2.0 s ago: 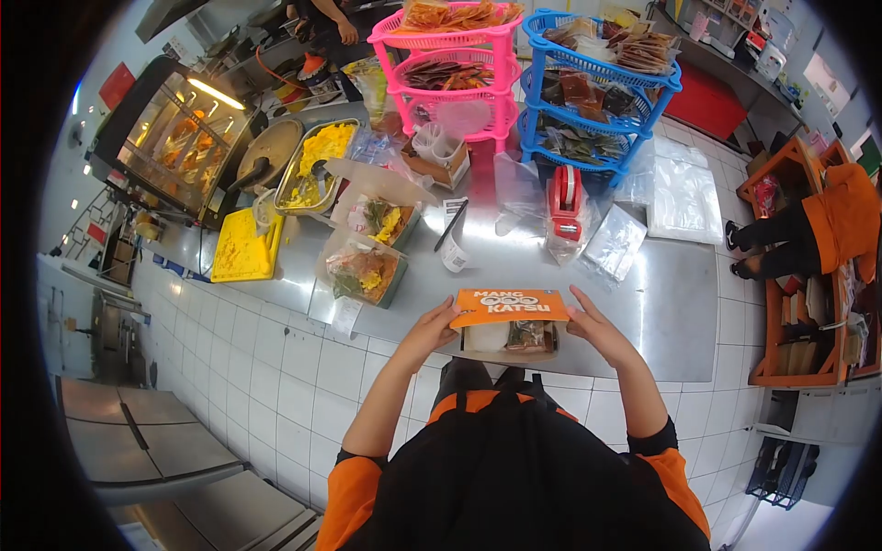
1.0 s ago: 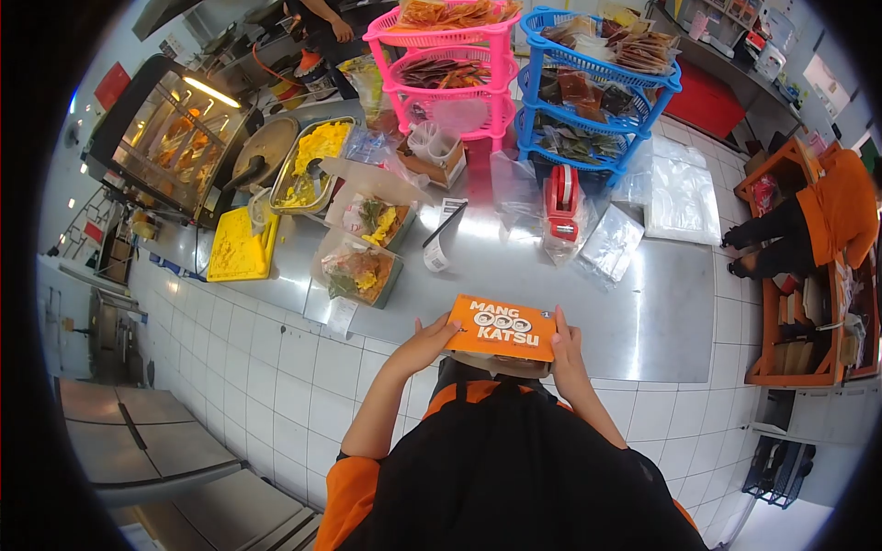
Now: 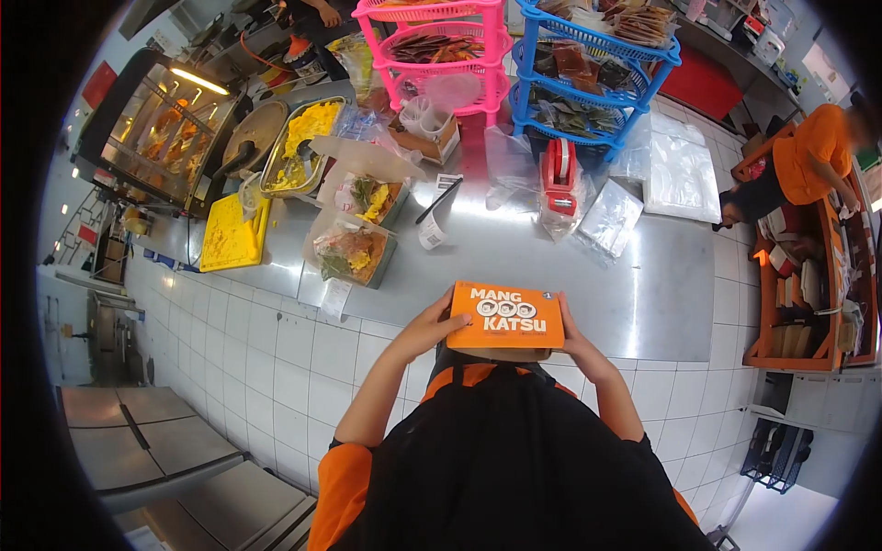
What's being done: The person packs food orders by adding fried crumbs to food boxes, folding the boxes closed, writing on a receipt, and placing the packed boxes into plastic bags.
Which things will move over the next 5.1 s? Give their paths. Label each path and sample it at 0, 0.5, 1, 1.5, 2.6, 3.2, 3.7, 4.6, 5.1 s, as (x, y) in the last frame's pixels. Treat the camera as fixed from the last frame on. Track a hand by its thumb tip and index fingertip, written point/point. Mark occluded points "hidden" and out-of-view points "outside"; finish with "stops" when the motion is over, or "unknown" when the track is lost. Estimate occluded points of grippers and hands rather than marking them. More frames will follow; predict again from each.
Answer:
orange Mang Katsu food box: (506, 320) (509, 322) (511, 324) (508, 325) (512, 250) (503, 242) (505, 249) (502, 250) (501, 256)
clear plastic carrier bag: hidden hidden hidden hidden hidden hidden hidden (680, 178) (629, 218)
left hand: (470, 314)/(461, 284) (462, 308)/(453, 298) (467, 315)/(461, 300) (491, 338)/(463, 292) (518, 287)/(522, 253) (511, 282)/(514, 249) (519, 278)/(510, 253) (509, 286)/(512, 249) (566, 266)/(583, 265)
right hand: (550, 338)/(557, 293) (571, 297)/(561, 287) (563, 310)/(561, 297) (524, 337)/(524, 295) (566, 202)/(556, 206) (515, 280)/(512, 290) (510, 280)/(522, 292) (677, 189)/(679, 189) (606, 251)/(596, 245)

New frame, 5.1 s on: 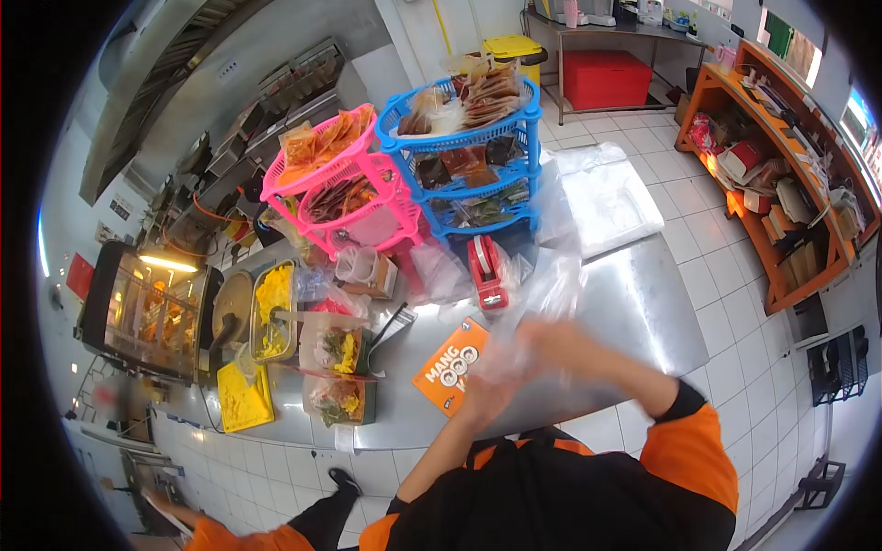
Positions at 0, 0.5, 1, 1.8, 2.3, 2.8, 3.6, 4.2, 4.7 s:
clear plastic carrier bag: (540, 303) (520, 409) (426, 440) (485, 429) (400, 429) (351, 396) (399, 266) (397, 278) (394, 292)
left hand: (495, 372)/(519, 358) (488, 402)/(498, 388) (369, 393)/(371, 374) (402, 472)/(387, 476) (330, 428)/(327, 424) (300, 432)/(297, 427) (404, 274)/(411, 286) (403, 295)/(412, 303) (394, 315)/(409, 325)
right hand: (522, 348)/(516, 342) (535, 389)/(560, 358) (489, 426)/(485, 425) (568, 359)/(586, 365) (480, 410)/(456, 401) (416, 325)/(412, 314) (413, 285)/(415, 281) (403, 300)/(413, 295) (404, 295)/(404, 295)

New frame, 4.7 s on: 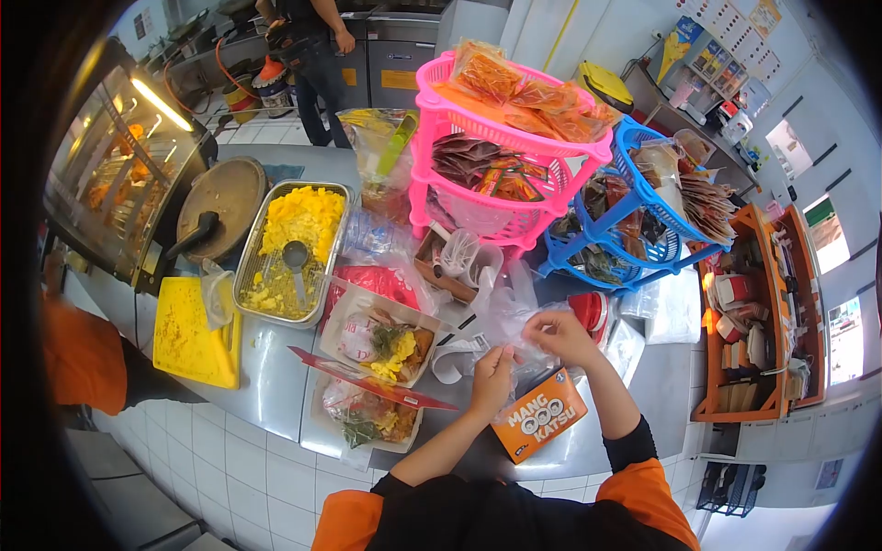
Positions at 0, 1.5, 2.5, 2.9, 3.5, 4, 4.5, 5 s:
orange Mang Katsu food box: (539, 415) (539, 415) (540, 469) (529, 519) (580, 439) (596, 499) (540, 451) (531, 449)
clear plastic carrier bag: (515, 320) (520, 431) outside outside (592, 492) (605, 497) (541, 472) (531, 496)
left hand: (507, 347)/(517, 363) (544, 509)/(588, 478) outside outside/(618, 533) (619, 546)/(624, 524) (534, 509)/(510, 469) (494, 512)/(493, 495) outside
right hand: (531, 331)/(529, 329) (517, 389)/(509, 378) (554, 500)/(529, 495) outside/(552, 536) (552, 472)/(550, 432) (654, 492)/(657, 469) (528, 486)/(499, 463) (504, 473)/(480, 455)

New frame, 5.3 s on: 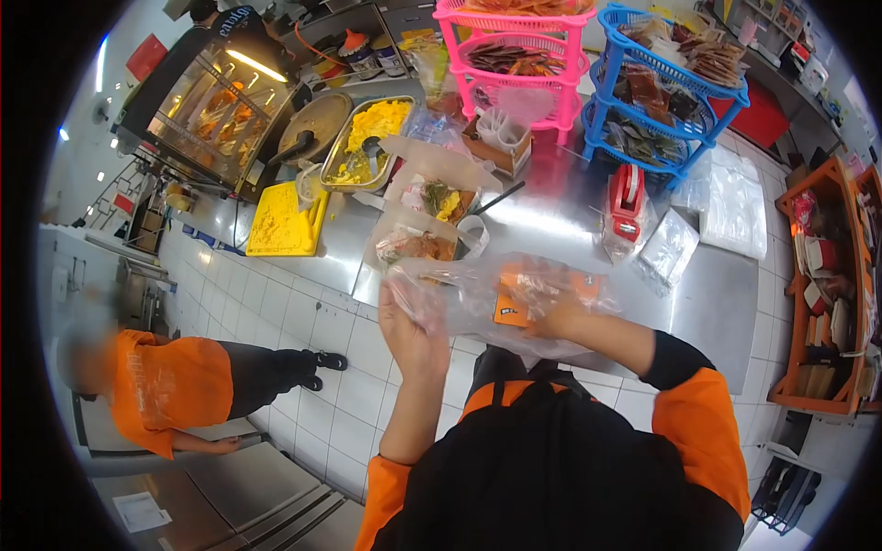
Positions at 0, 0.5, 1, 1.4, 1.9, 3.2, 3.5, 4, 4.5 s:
orange Mang Katsu food box: (546, 296) (557, 302) (541, 287) (633, 317) (652, 334) (531, 208) (535, 196) hidden hidden
clear plastic carrier bag: (503, 303) (570, 311) (559, 292) (668, 321) (658, 352) (531, 241) (553, 223) hidden hidden
curled white paper receipt: (474, 237) (474, 237) (474, 237) (472, 236) (528, 295) hidden hidden hidden hidden
left hand: (393, 282)/(387, 266) (512, 353)/(492, 304) (498, 308)/(482, 277) (480, 259)/(458, 270) (529, 254)/(532, 243) (428, 389)/(420, 371) (348, 401)/(337, 389) (291, 397)/(289, 392) (226, 344)/(227, 345)
right hand: (521, 335)/(507, 298) (633, 353)/(654, 276) (556, 300)/(557, 278) (658, 335)/(659, 325) (667, 345)/(666, 332) (539, 242)/(561, 210) (570, 210)/(582, 193) (291, 191)/(289, 180) (147, 204)/(135, 203)

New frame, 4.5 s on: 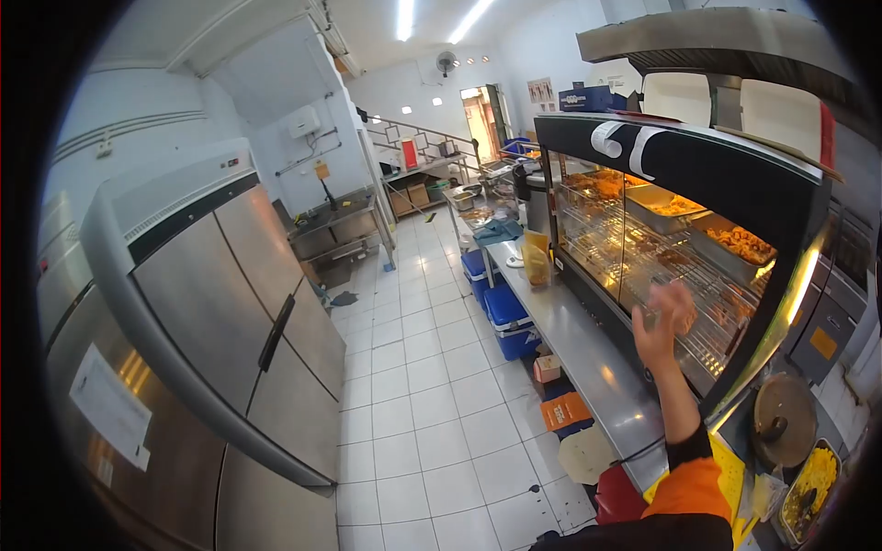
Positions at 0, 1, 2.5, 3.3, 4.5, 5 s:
left hand: (473, 510)/(465, 500) (493, 402)/(494, 394) (524, 393)/(529, 387) (586, 544)/(578, 546) unknown
right hand: (644, 308)/(650, 290) (645, 185)/(651, 170) (643, 223)/(641, 216) outside unknown

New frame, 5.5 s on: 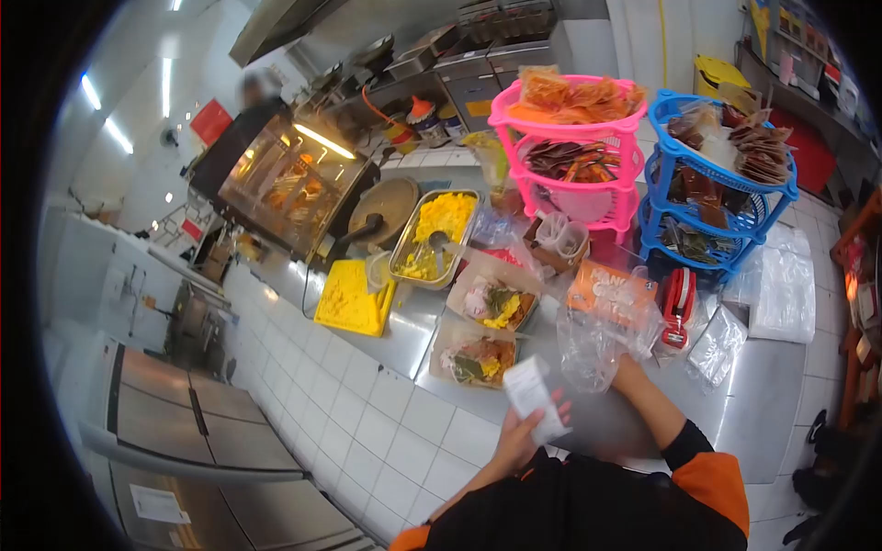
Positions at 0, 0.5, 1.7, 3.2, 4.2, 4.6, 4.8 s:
long white receipt with QR code: (535, 399) (567, 407) (553, 403) (555, 397) (601, 418) stops
black pen: (584, 377) (607, 408) (583, 396) (587, 418) (623, 394) stops
red-lidded food box: (475, 358) (475, 358) (475, 358) (475, 358) (479, 359) (520, 400) (521, 404)
left hand: (544, 414)/(542, 393) (551, 417)/(560, 405) (558, 425)/(555, 390) (558, 420)/(561, 374) (466, 349)/(464, 325) (518, 406)/(485, 367) (502, 404)/(477, 384)
right hand: (590, 357)/(585, 343) (621, 420)/(629, 416) (565, 392)/(567, 389) (570, 407)/(572, 404) (633, 398)/(647, 388) (530, 415)/(557, 384) (536, 424)/(566, 391)

